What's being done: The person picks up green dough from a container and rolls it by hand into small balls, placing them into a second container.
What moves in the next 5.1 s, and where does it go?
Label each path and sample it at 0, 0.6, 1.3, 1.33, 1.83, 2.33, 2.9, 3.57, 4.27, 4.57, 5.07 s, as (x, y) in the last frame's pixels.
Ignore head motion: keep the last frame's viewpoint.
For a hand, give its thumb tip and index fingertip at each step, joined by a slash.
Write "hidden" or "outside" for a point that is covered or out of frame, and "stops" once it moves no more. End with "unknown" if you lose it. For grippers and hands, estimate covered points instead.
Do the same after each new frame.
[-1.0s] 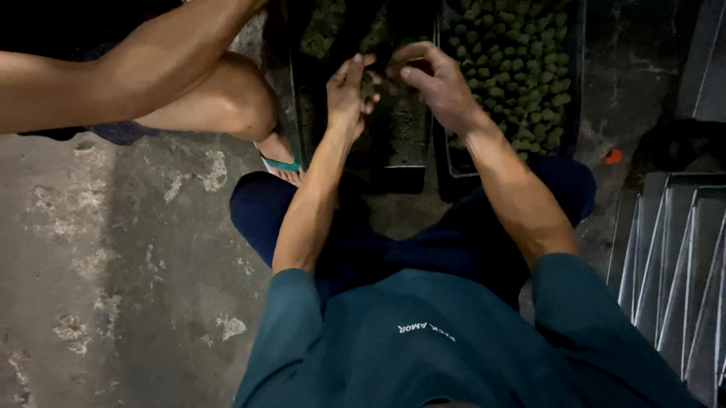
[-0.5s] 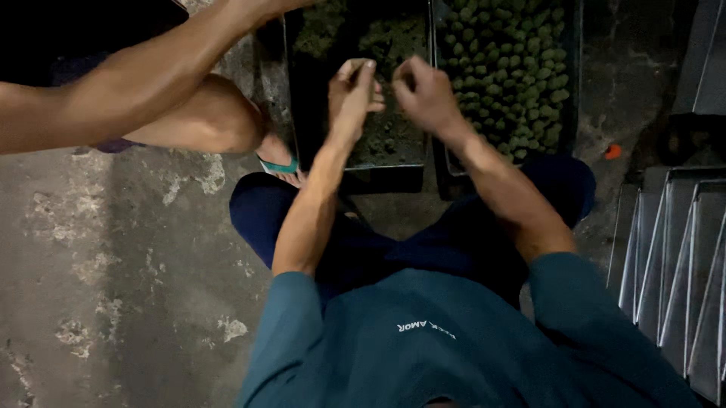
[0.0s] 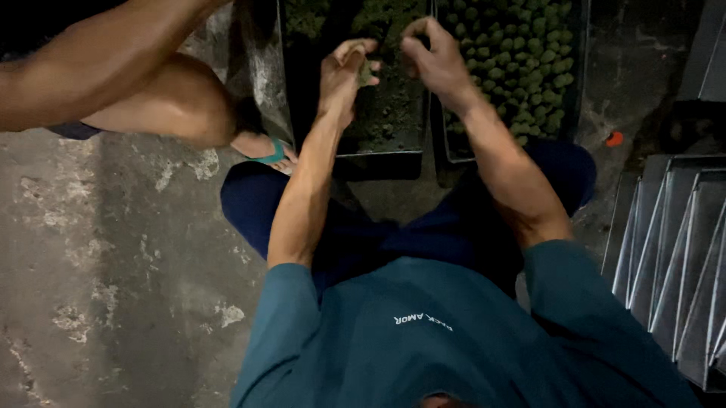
small green dough ball: (363, 71) (361, 67) (346, 61) (342, 62) (347, 63) (357, 75) hidden hidden hidden hidden hidden
small green dough ball: (410, 61) (408, 55) (424, 42) (422, 41) (418, 52) (418, 72) hidden hidden hidden hidden hidden
loose green dough crumbs: (383, 120) (383, 120) (383, 120) (383, 120) (383, 120) (383, 120) (383, 120) (383, 120) (324, 118) (333, 118) (373, 147)
left hand: (356, 42)/(368, 47) (350, 38)/(364, 43) (329, 39)/(351, 49) (323, 40)/(349, 52) (327, 34)/(354, 46) (348, 48)/(362, 64) (445, 47)/(449, 38) (219, 118)/(219, 98) (243, 113)/(241, 98) (255, 108)/(251, 97) (271, 105)/(265, 93)
right hand: (416, 42)/(412, 48) (419, 34)/(411, 36) (436, 22)/(416, 32) (438, 18)/(417, 34) (425, 28)/(407, 36) (417, 49)/(412, 60) (461, 59)/(466, 34) unknown

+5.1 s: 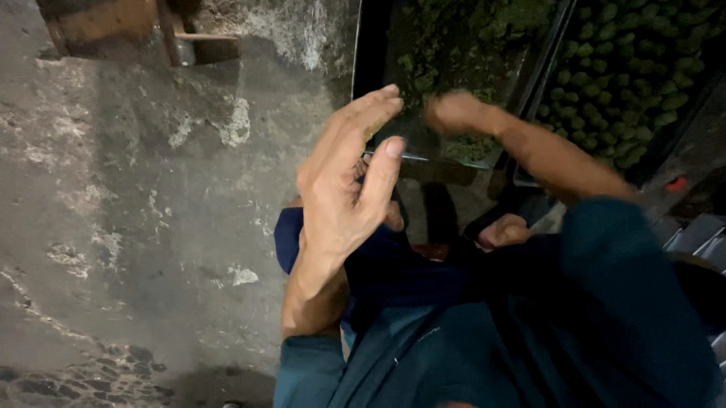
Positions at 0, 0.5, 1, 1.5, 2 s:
loose green dough crumbs: (463, 138) (465, 107) (482, 115) (462, 132) (473, 120)
left hand: (396, 139)/(390, 111) (396, 134)/(389, 104) (404, 134)/(398, 101) (418, 135)/(413, 103) (423, 136)/(417, 103)
right hand: (440, 124)/(437, 119) (432, 130)/(425, 123) (459, 129)/(448, 120) (470, 139)/(460, 111) (480, 95)/(478, 69)

